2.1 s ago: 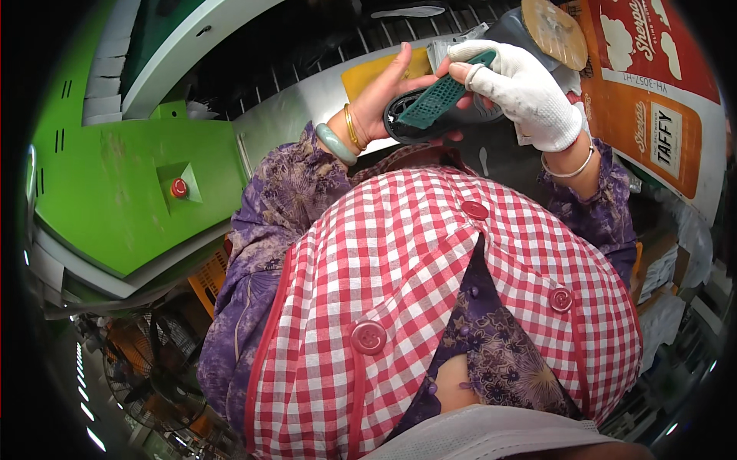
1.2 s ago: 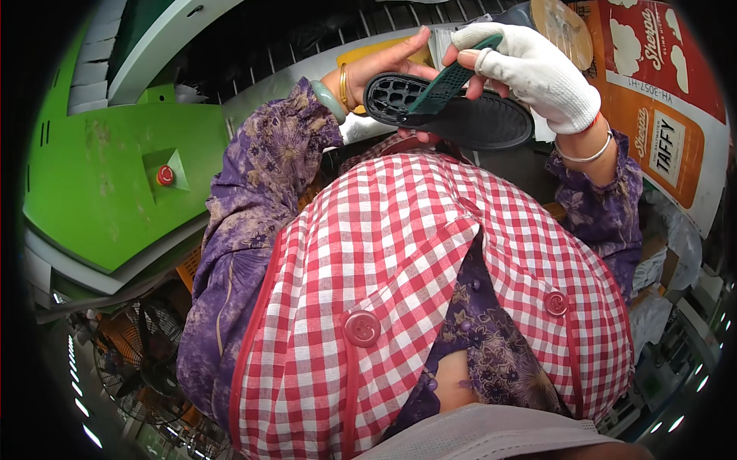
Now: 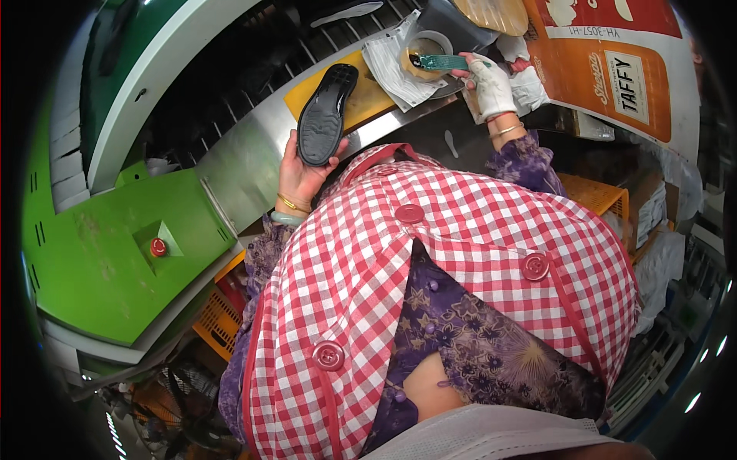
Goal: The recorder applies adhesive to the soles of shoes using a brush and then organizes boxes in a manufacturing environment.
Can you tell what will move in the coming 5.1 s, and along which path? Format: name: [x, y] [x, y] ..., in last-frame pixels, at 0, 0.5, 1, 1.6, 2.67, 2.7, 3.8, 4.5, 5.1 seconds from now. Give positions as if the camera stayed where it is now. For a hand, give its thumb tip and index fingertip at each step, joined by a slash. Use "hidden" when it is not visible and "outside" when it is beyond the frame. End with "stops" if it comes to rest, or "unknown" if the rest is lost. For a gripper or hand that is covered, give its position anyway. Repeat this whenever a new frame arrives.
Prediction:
green glue brush: [441, 62] [399, 49] [415, 38] [427, 34] [375, 100] [373, 99] [374, 99] [425, 72] [400, 84]
black shoe sole: [327, 113] [352, 45] [366, 45] [377, 51] [376, 77] [375, 79] [372, 123] [376, 100] [380, 85]
left hand: [291, 130]/[322, 119] [300, 81]/[346, 57] [321, 84]/[366, 62] [331, 95]/[371, 73] [310, 81]/[366, 77] [310, 80]/[367, 77] [322, 79]/[360, 104] [324, 76]/[363, 93] [329, 71]/[371, 78]
right hand: [468, 54]/[459, 52] [448, 34]/[423, 28] [455, 31]/[436, 22] [469, 27]/[452, 20] [404, 71]/[383, 72] [399, 70]/[380, 72] [377, 68]/[369, 80] [455, 45]/[436, 52] [424, 77]/[418, 70]

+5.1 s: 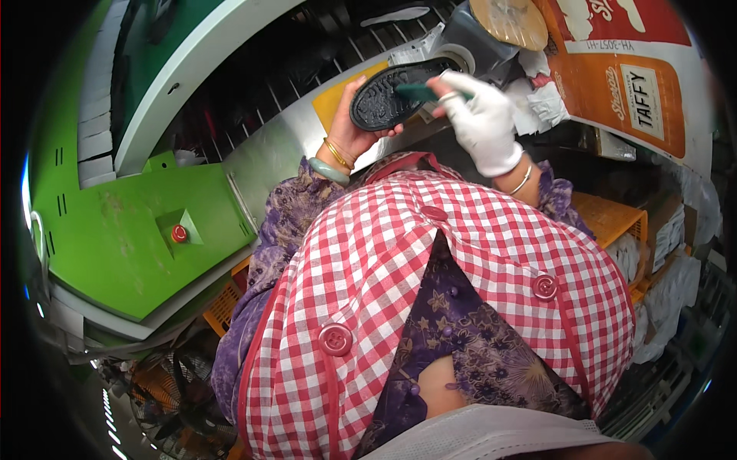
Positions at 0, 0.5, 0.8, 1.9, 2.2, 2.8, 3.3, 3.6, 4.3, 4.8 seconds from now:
green glue brush: [421, 92] [538, 37] [540, 34] [527, 36] [511, 15] [513, 26] [521, 22] [519, 20] [517, 53] [467, 35]
black shoe sole: [403, 92] [341, 38] outside hidden hidden hidden hidden hidden hidden hidden
thin pale stirring stick: hidden hidden hidden [336, 93] [430, 85] [430, 87] [437, 86] [440, 88] [421, 82] [421, 86]
left hand: [355, 77]/[395, 85] [294, 51]/[347, 35] outside [318, 130]/[318, 120] [412, 99]/[417, 89] [422, 93]/[419, 90] [424, 94]/[427, 98] [423, 100]/[433, 105] [400, 100]/[416, 104] [399, 104]/[414, 108]
right hand: [445, 86]/[440, 79] [572, 90]/[565, 60] [564, 78]/[562, 53] [514, 78]/[497, 56] [496, 53]/[489, 32] [496, 67]/[489, 43] [499, 62]/[498, 34] [495, 56]/[496, 31] [490, 85]/[488, 65] [465, 69]/[458, 62]

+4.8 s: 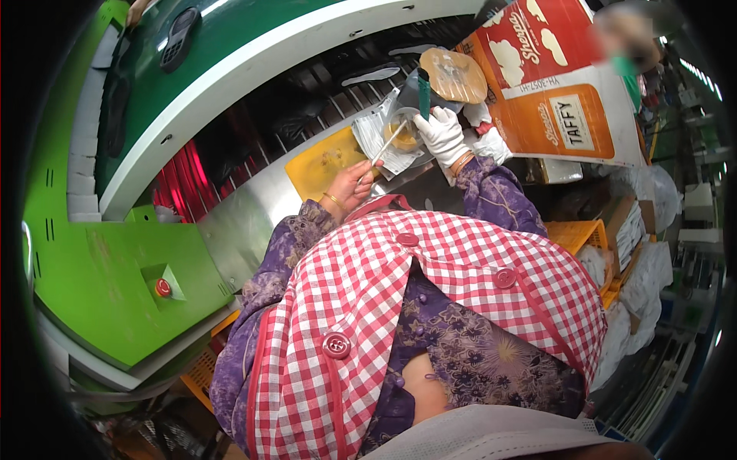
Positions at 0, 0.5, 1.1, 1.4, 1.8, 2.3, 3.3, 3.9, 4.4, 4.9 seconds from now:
green glue brush: [424, 95] [427, 89] [462, 89] [463, 83] [463, 78] [467, 63] [496, 55] [497, 63] [513, 65] [511, 38]
thin pale stirring stick: [386, 145] [377, 154] [370, 151] [376, 137] [393, 136] [403, 133] [377, 144] [380, 129] stops
whitish film of dried glue: hidden hidden hidden hidden [424, 113] [431, 100] [445, 92] [449, 95] [465, 110] [469, 92]
left hand: [368, 163]/[381, 165] [356, 173]/[367, 177] [350, 169]/[354, 168] [359, 156]/[358, 151] [377, 153]/[377, 150] [384, 153]/[384, 150] [358, 158]/[357, 152] [360, 139]/[362, 138] [358, 142]/[362, 136] [361, 146]/[364, 139]
right hand: [423, 127]/[417, 120] [426, 122]/[419, 118] [443, 123]/[441, 116] [447, 118]/[444, 113] [446, 111]/[444, 108] [450, 96]/[448, 94] [465, 87]/[468, 85] [466, 97]/[467, 91] [478, 95]/[482, 93] [478, 67]/[480, 63]

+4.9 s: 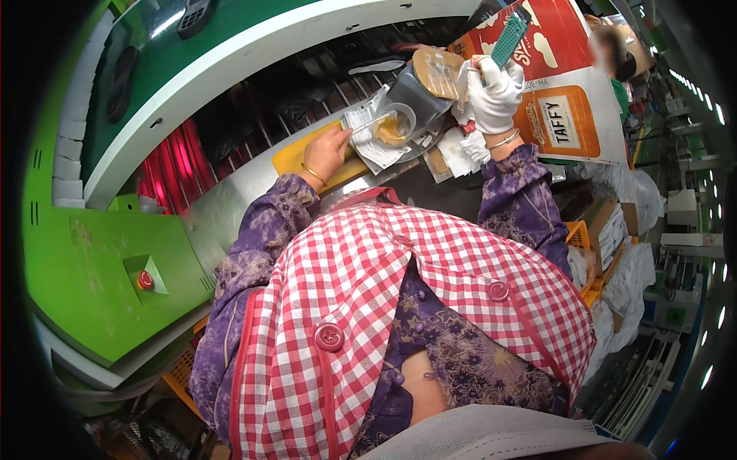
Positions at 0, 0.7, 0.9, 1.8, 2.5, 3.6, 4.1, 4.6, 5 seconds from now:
green glue brush: [509, 39] [482, 73] [475, 96] [450, 126] [459, 126] [478, 82] [467, 82] stops
thin pale stirring stick: [371, 123] [368, 132] [366, 130] [375, 114] [365, 117] [406, 84] [402, 88] [385, 87] [386, 102]
whitish film of dried glue: [463, 90] [447, 78] stops
left hand: [348, 140]/[352, 133] [347, 148]/[345, 146] [347, 142]/[344, 140] [351, 116]/[351, 115] [342, 126]/[339, 125] [386, 91]/[381, 99] [380, 97]/[372, 99] [356, 101]/[352, 102] [359, 119]/[355, 120]
right hand: [473, 66]/[476, 62] [468, 102]/[463, 91] [454, 129]/[449, 111] [427, 160]/[423, 142] [434, 150]/[432, 140] [435, 107]/[451, 88] [439, 105]/[446, 99] stops

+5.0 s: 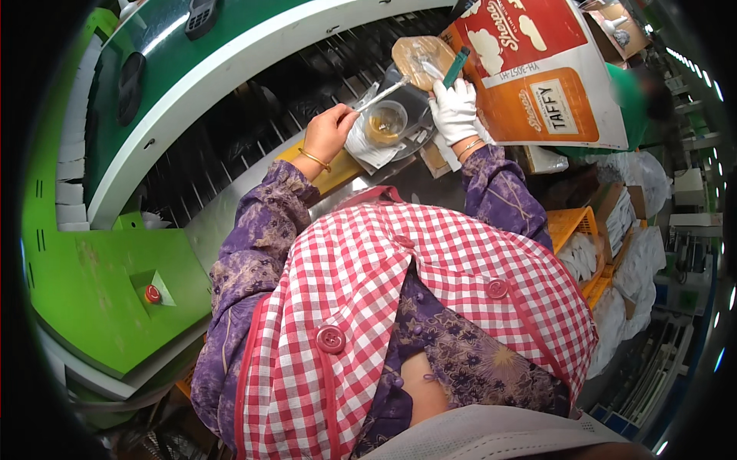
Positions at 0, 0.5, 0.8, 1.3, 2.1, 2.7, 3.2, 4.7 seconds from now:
thin pale stirring stick: [379, 97] [368, 133] [374, 124] [370, 131] [369, 131] [385, 139] [382, 133] [400, 51]
left hand: [354, 116]/[350, 117] [353, 135]/[347, 133] [354, 131]/[355, 129] [356, 141]/[349, 141] [356, 150]/[352, 152] [370, 155]/[371, 160] [367, 152]/[369, 155] [381, 59]/[381, 58]

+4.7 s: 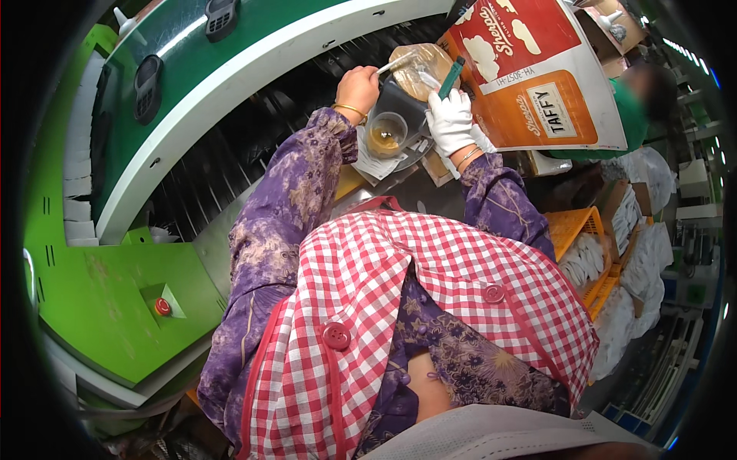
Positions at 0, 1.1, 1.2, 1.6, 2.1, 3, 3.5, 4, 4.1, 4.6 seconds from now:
green glue brush: [450, 78] [455, 86] [455, 80] [439, 75] stops
thin pale stirring stick: [395, 63] [409, 65] [405, 65] [400, 67] [388, 68] [390, 75] [379, 75] [401, 83] [396, 80] [393, 82]
left hand: [377, 73]/[377, 71] [383, 71]/[391, 66] [383, 70]/[390, 67] [381, 73]/[382, 75] [366, 72]/[362, 74] [361, 91]/[369, 75] [357, 77]/[354, 73] [382, 81]/[376, 90] [379, 80]/[372, 86] [378, 82]/[366, 83]
right hand: [429, 112]/[433, 97] [432, 120]/[434, 101] [433, 111]/[437, 92] [417, 107]/[423, 93] [422, 101]/[419, 93] [417, 99]/[417, 95] [418, 100]/[418, 94] [420, 106]/[423, 97] stops

